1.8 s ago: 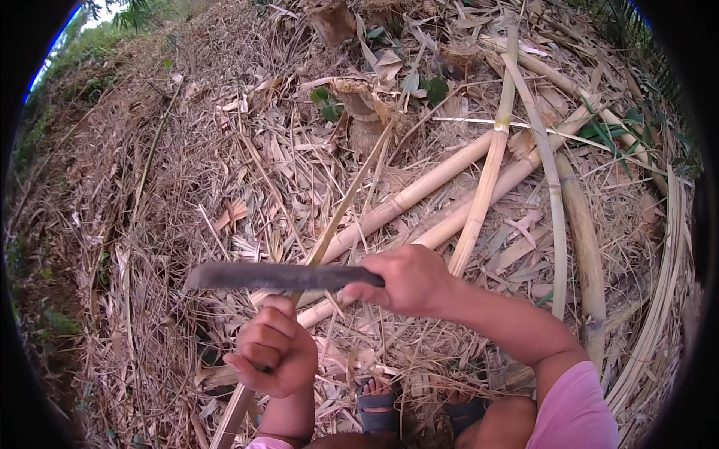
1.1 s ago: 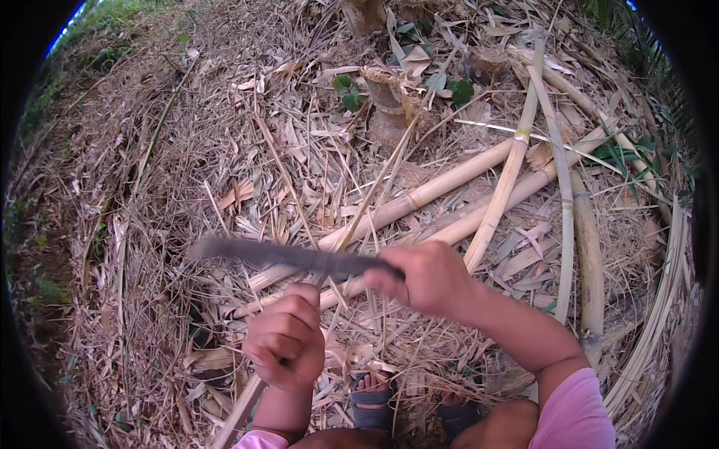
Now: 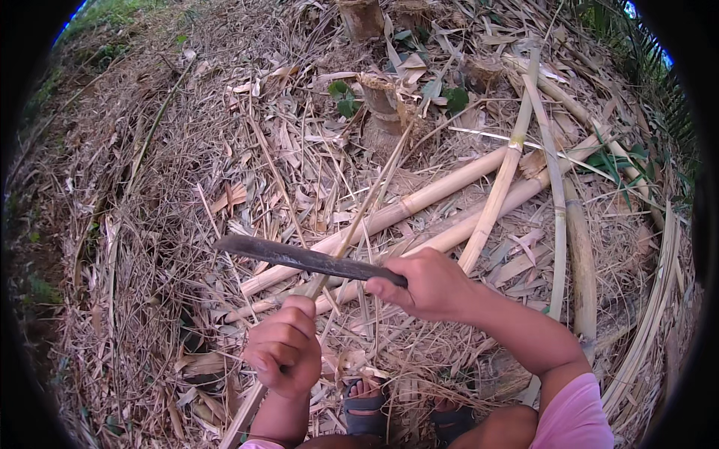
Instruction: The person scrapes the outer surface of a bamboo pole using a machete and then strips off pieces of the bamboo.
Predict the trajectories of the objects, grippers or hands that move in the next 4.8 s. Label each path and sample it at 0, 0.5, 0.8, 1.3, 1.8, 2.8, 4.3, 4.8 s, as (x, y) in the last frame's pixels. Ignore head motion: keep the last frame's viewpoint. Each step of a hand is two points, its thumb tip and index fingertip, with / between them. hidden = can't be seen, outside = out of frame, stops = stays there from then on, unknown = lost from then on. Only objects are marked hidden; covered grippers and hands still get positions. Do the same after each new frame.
machete with red-brown handle: (331, 265) (322, 296) (318, 308) (345, 271) (324, 283) (368, 224) (343, 238) (366, 233)
long flat split bamboo strip: (312, 290) (319, 285) (319, 287) (321, 283) (314, 291) (305, 279) (252, 330) (241, 369)
left hand: (255, 354)/(293, 366) (260, 358)/(296, 363) (253, 355)/(295, 368) (262, 357)/(298, 363) (256, 351)/(292, 361) (235, 333)/(277, 348) outside/(124, 413) outside/(109, 443)
right hand: (365, 292)/(391, 285) (397, 312)/(385, 291) (394, 299)/(389, 282) (398, 275)/(404, 266) (382, 293)/(382, 279) (417, 277)/(415, 259) (394, 269)/(412, 261) (406, 277)/(422, 280)

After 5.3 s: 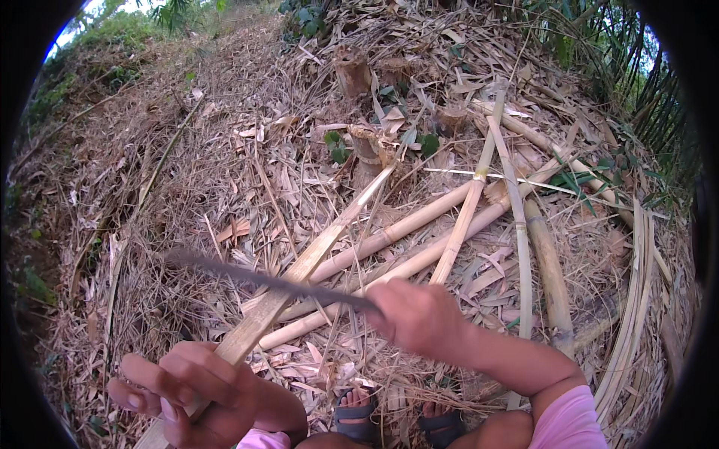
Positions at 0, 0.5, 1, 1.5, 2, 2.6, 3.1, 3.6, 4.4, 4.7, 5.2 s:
machete with red-brown handle: (309, 292) (326, 268) (294, 323) (354, 255) (369, 257) (347, 272) (357, 236) (376, 202) (360, 192) (361, 189) (344, 234)
long flat split bamboo strip: (261, 315) (254, 322) (259, 312) (281, 317) (281, 318) (273, 315) (267, 313) (134, 298) (159, 224) (158, 215) (149, 316)
left hand: (174, 402)/(148, 391) (160, 396)/(143, 387) (166, 397)/(149, 394) (186, 419)/(173, 418) (180, 411)/(173, 409) (171, 408)/(160, 400) (167, 393)/(166, 389) (128, 273)/(126, 265) (150, 211)/(158, 211) (152, 214)/(162, 211) (144, 288)/(143, 281)
right hand: (367, 311)/(381, 301) (374, 298)/(393, 288) (365, 317)/(379, 313) (384, 284)/(393, 282) (393, 284)/(403, 275) (390, 296)/(394, 284) (395, 270)/(405, 270) (397, 232)/(403, 227) (371, 212)/(379, 188) (374, 209)/(382, 193) (345, 243)/(359, 261)

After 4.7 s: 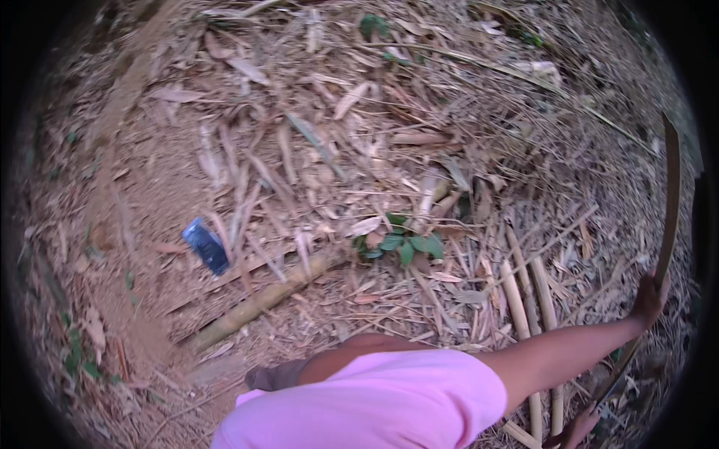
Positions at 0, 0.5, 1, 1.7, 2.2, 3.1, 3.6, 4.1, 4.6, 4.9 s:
machete with red-brown handle: (603, 393) (591, 390) (583, 396) (587, 387) (577, 405) (582, 402) (578, 396) (573, 415) (591, 429) (609, 435)
long flat split bamboo strip: (661, 272) (623, 263) (617, 341) (619, 371) (618, 371) (622, 352) (619, 343) (633, 333) (563, 356) (573, 396)
left hand: (663, 268)/(661, 276) (639, 264)/(643, 267) (632, 301)/(637, 303) (630, 341)/(634, 340) (627, 338)/(630, 339) (632, 312)/(638, 313) (631, 302)/(634, 300) (642, 287)/(646, 288) (524, 222)/(546, 235) (521, 286)/(529, 311)
right hand: (591, 402)/(594, 404) (588, 392)/(571, 396) (568, 410)/(565, 415) (570, 409)/(565, 410) (559, 417)/(556, 422) (567, 413)/(562, 418) (561, 412)/(561, 415) (565, 415)/(553, 417) (593, 414)/(586, 419) (606, 418)/(601, 426)

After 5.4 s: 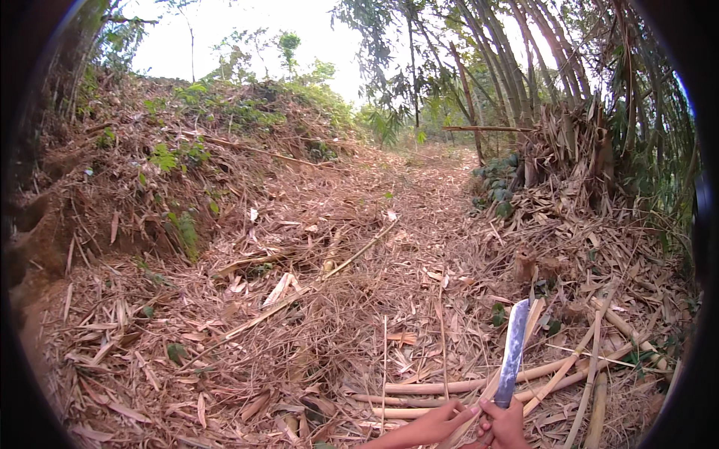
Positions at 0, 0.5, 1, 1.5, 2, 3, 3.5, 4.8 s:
machete with red-brown handle: (508, 376) (533, 391) (501, 423) (491, 428) (536, 378) (549, 370) (509, 404) (558, 373)
long flat split bamboo strip: (470, 415) (512, 419) (497, 418) (500, 415) (507, 420) (502, 426) (496, 429) (506, 429)
left hand: (476, 410)/(474, 409) (509, 424)/(505, 427) (490, 427)/(492, 438) (490, 434)/(491, 445) (496, 434)/(497, 448) (490, 440)/outside (488, 448)/outside (492, 429)/(501, 447)
right hand: (484, 401)/(489, 397) (536, 408)/(533, 413) (508, 435)/(519, 422) (502, 433)/(528, 423) (534, 392)/(550, 396) (547, 381)/(558, 389) (535, 394)/(548, 397) (539, 385)/(539, 392)

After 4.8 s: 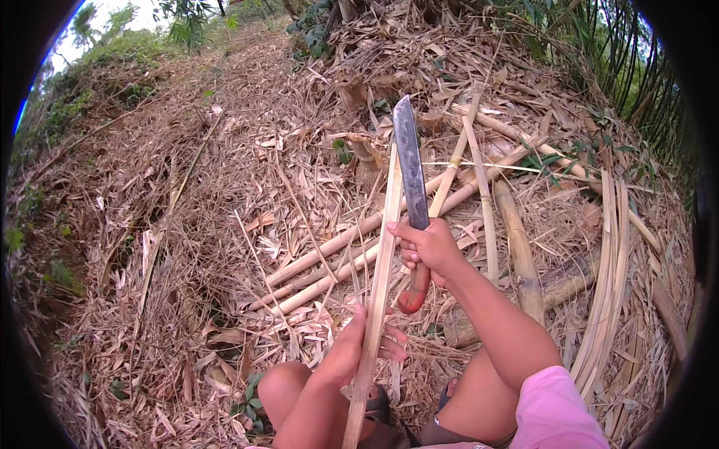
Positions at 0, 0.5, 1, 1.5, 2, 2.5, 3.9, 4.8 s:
machete with red-brown handle: (416, 202) (482, 185) (429, 232) (357, 288) (356, 296) (379, 273) (498, 169) (355, 290)
long flat split bamboo strip: (379, 297) (421, 290) (356, 278) (358, 271) (354, 280) (364, 264) (424, 271) (367, 237)
left hand: (357, 305)/(391, 317) (389, 342)/(407, 369) (350, 300)/(374, 311) (356, 307)/(370, 318) (354, 321)/(367, 335) (357, 326)/(369, 340) (385, 359)/(391, 377) (359, 287)/(372, 304)
right hand: (392, 227)/(400, 234) (457, 176)/(461, 188) (411, 214)/(411, 236) (366, 302)/(402, 272) (375, 279)/(409, 267) (391, 281)/(421, 263) (495, 176)/(496, 192) (387, 293)/(390, 269)

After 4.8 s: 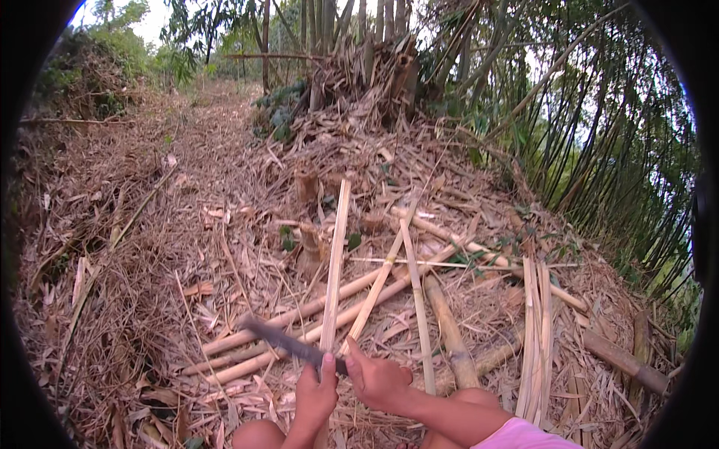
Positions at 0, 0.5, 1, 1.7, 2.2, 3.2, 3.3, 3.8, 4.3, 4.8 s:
machete with red-brown handle: (318, 358) (317, 361) (354, 369) (356, 375) (345, 373) (335, 372) (334, 371) (332, 372) (322, 369) (319, 374)
long flat split bamboo strip: (330, 314) (323, 303) (376, 309) (381, 315) (371, 314) (358, 310) (355, 309) (352, 308) (341, 304) (341, 305)
left hand: (323, 355)/(332, 370) (310, 347)/(332, 363) (349, 354)/(367, 368) (349, 359)/(366, 376) (347, 360)/(361, 385) (334, 357)/(358, 375) (333, 356)/(356, 375) (331, 356)/(354, 377) (320, 355)/(346, 373) (318, 358)/(340, 377)
right hand: (349, 359)/(347, 342) (441, 383)/(437, 388) (423, 417)/(418, 414) unknown

